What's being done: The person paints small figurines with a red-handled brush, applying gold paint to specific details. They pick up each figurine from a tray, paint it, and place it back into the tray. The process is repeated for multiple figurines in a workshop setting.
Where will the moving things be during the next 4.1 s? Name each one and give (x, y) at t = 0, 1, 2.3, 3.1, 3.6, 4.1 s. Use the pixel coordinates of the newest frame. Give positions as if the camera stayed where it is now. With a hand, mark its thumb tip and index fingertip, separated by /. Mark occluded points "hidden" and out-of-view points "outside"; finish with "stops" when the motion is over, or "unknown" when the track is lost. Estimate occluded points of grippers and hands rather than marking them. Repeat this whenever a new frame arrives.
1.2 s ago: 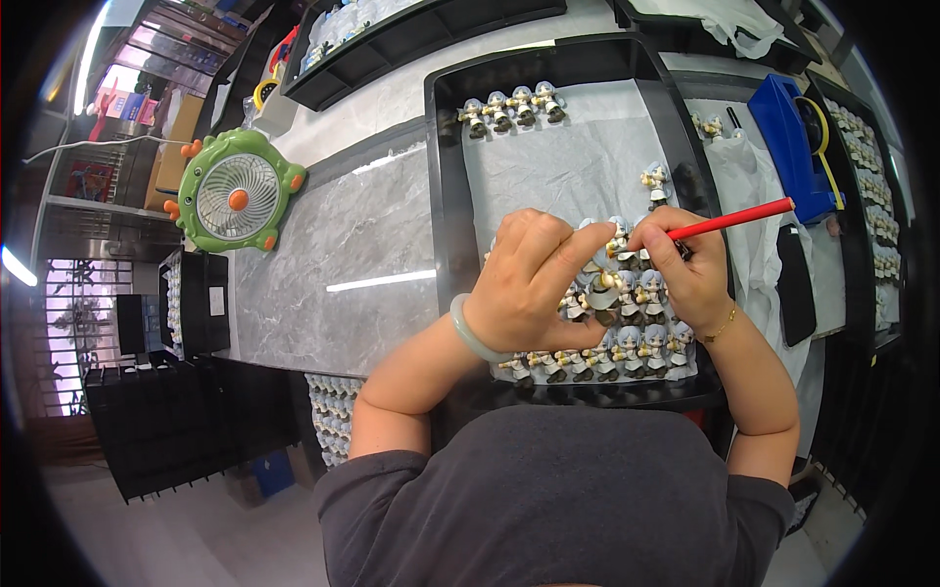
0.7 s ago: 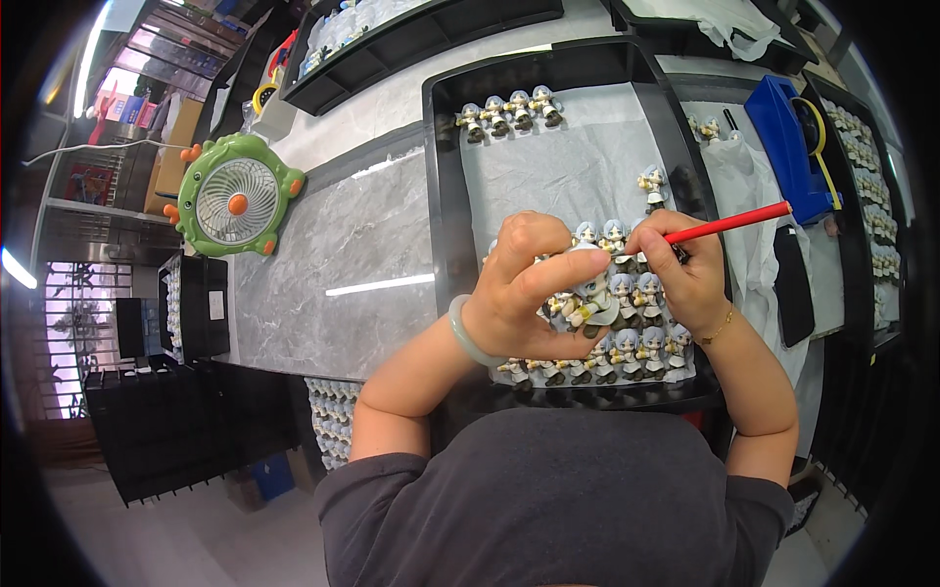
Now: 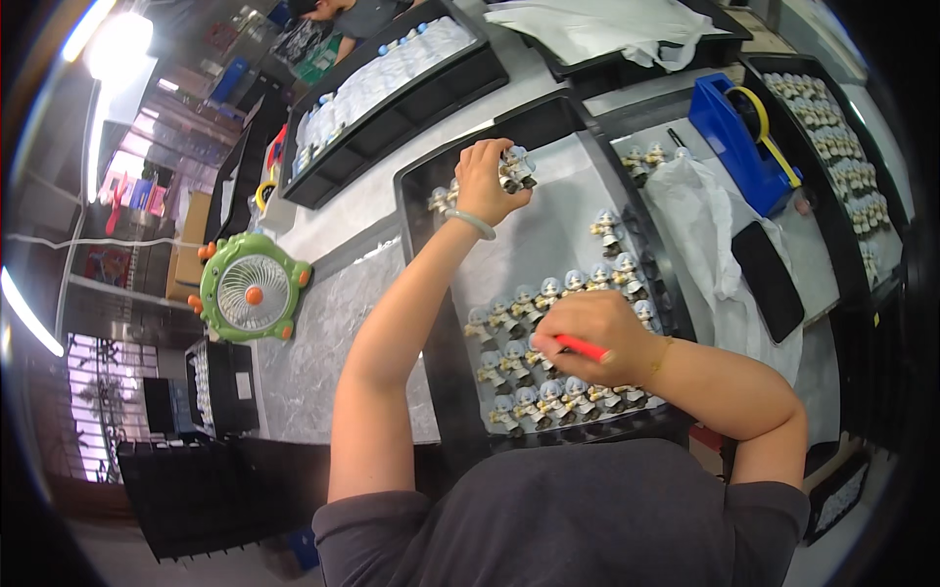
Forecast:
red-handled paintbrush: (576, 346) (600, 333) (633, 336) (519, 337) stops
small blue-haired figurine: (605, 230) (535, 208) (495, 314) (495, 330) (488, 305) (513, 314)
left hand: (525, 190)/(506, 148) (524, 200)/(541, 176) (505, 364)/(511, 279) (507, 365)/(516, 288) (447, 294)/(532, 276) (476, 332)/(532, 291)
right hand: (543, 345)/(553, 342) (552, 333)/(558, 334) (567, 335)/(565, 319) (587, 302)/(585, 290) (553, 321)/(564, 307) (549, 322)/(572, 309)

